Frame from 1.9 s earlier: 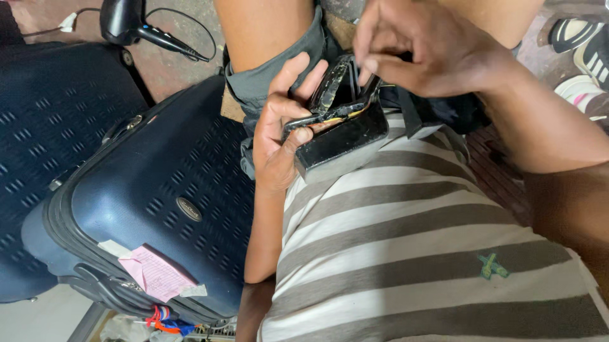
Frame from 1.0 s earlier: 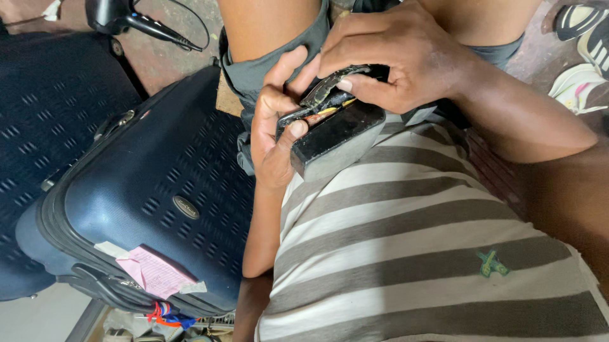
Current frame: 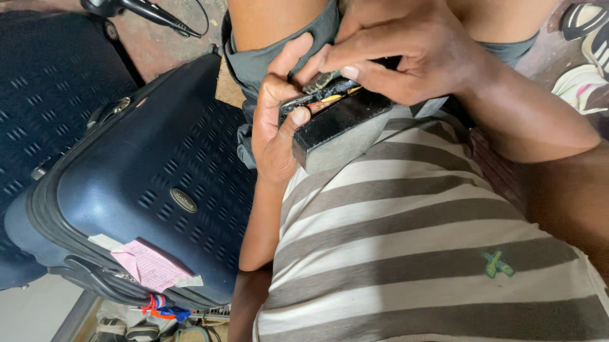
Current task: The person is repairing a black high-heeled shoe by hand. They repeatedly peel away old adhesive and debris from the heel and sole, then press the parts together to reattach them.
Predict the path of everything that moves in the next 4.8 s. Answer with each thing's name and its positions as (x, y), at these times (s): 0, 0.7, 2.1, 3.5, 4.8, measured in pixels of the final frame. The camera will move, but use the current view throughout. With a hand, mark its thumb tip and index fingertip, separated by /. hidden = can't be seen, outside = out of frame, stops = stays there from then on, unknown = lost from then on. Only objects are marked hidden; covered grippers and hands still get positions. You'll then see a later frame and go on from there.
black high-heeled platform shoe: (338, 106) (350, 105) (352, 113) (350, 47) outside
left hand: (305, 107)/(301, 105) (324, 132)/(314, 121) (336, 149)/(324, 134) (358, 121)/(343, 111) (365, 14)/outside
right hand: (344, 63)/(329, 61) (373, 93)/(361, 98) (354, 135)/(382, 110) (411, 63)/(350, 46) (382, 16)/outside

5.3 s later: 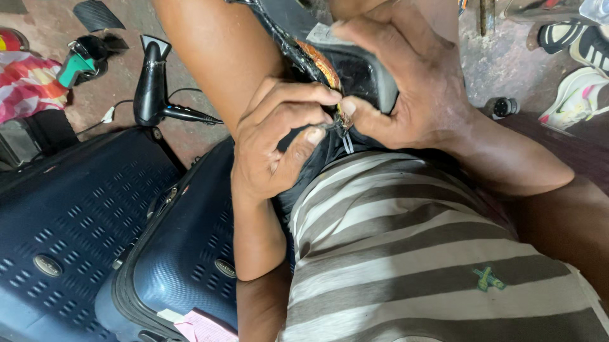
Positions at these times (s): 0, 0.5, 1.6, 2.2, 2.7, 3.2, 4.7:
black high-heeled platform shoe: (328, 57) (330, 50) (336, 45) (334, 45) (332, 44) (321, 40) (314, 42)
left hand: (319, 127)/(318, 118) (318, 124)/(317, 123) (340, 126)/(355, 117) (335, 111)/(345, 103) (335, 107)/(337, 88) (334, 107)/(307, 70) (325, 105)/(292, 78)
right hand: (349, 100)/(353, 34) (350, 91)/(351, 18) unknown

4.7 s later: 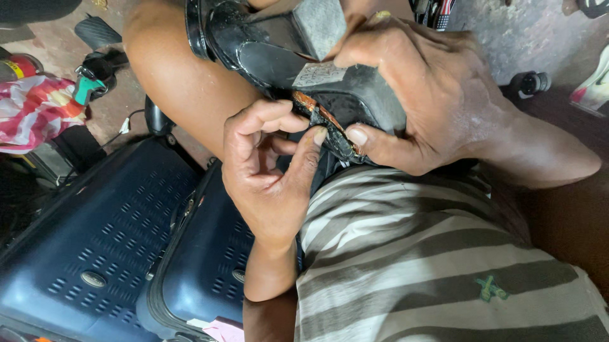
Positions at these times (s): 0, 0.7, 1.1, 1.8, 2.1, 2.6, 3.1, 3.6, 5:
black high-heeled platform shoe: (300, 76) (300, 80) (298, 76) (297, 73) (296, 75) (299, 71) (297, 73) (299, 74) (320, 73)
left hand: (322, 132)/(282, 112) (309, 125)/(308, 129) (312, 110)/(309, 118) (337, 127)/(332, 121) (323, 140)/(328, 107) (322, 108)/(330, 114) (348, 139)/(350, 116) (348, 137)/(342, 108) (371, 157)/(351, 104)
right hand: (342, 126)/(354, 47) (346, 133)/(357, 58) (350, 127)/(354, 55) (344, 123)/(356, 55) (346, 125)/(355, 57) (353, 118)/(357, 50) (366, 98)/(361, 43) (366, 98)/(360, 39) (385, 174)/(361, 5)

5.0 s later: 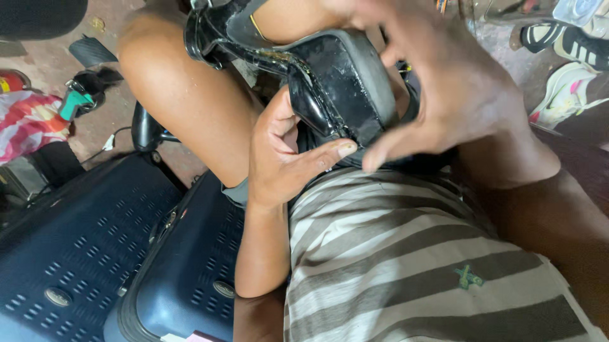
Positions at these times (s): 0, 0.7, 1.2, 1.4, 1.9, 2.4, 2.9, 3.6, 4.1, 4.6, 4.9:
black high-heeled platform shoe: (309, 71) (335, 75) (351, 86) (343, 88) (323, 94) (326, 100) (316, 98) (321, 95) (318, 96) (309, 101) (308, 100)
left hand: (352, 148)/(335, 101) (290, 110)/(253, 108) (355, 128)/(320, 37) (346, 124)/(310, 51) (315, 107)/(279, 66) (325, 117)/(287, 22) (296, 94)/(268, 49) (336, 144)/(330, 125) (325, 137)/(325, 127) (316, 137)/(313, 116) (320, 142)/(315, 119)
right hand: (364, 160)/(343, 15) (379, 108)/(356, 14) (381, 113)/(336, 32) (376, 109)/(341, 50) (389, 117)/(378, 101) (387, 113)/(381, 105) (385, 112)/(377, 104) (366, 123)/(362, 116) (357, 128)/(355, 129) (334, 114)/(340, 106) (334, 123)/(338, 107)

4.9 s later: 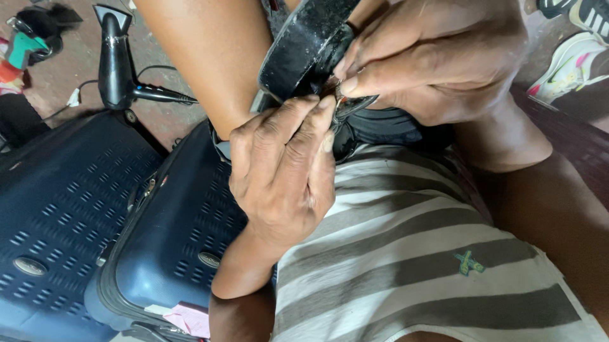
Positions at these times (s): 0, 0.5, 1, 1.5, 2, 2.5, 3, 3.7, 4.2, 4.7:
black high-heeled platform shoe: (319, 71) (329, 71) (325, 74) (330, 93) (321, 108) (324, 111) (317, 106) (318, 127) (325, 131) (326, 130)
left hand: (329, 124)/(326, 96) (288, 50)/outside (270, 31)/(301, 3) (261, 49)/(295, 24) (280, 85)/(308, 14) (277, 86)/(315, 24) (260, 93)/(309, 28) (236, 96)/(335, 43) (243, 97)/(346, 59) (247, 81)/(346, 55)
right hand: (348, 102)/(356, 83) (360, 61)/(379, 32) (384, 40)/(392, 7) (374, 21)/(370, 8) (349, 31)/(345, 22) (302, 62)/(308, 47) (311, 61)/(312, 45) (324, 45)/outside (321, 42)/(289, 11) (308, 37)/(280, 9)

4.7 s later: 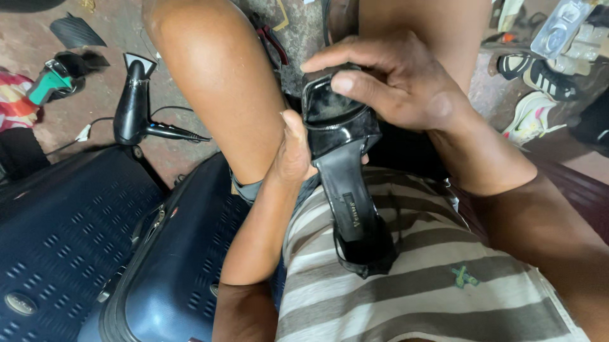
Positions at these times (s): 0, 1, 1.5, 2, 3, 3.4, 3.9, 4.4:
black high-heeled platform shoe: (343, 160) (339, 135) (343, 103) (348, 115) (291, 35) outside outside outside
left hand: (278, 118)/(355, 102) (301, 66)/(297, 60) (311, 35)/(295, 38) (332, 81)/(323, 21) (211, 26)/(231, 8) (220, 4)/outside (320, 36)/outside (310, 21)/outside
right hand: (336, 86)/(314, 66) (387, 60)/(353, 41) (354, 116)/(342, 53) (346, 126)/(330, 76) (408, 13)/(340, 4) outside outside outside

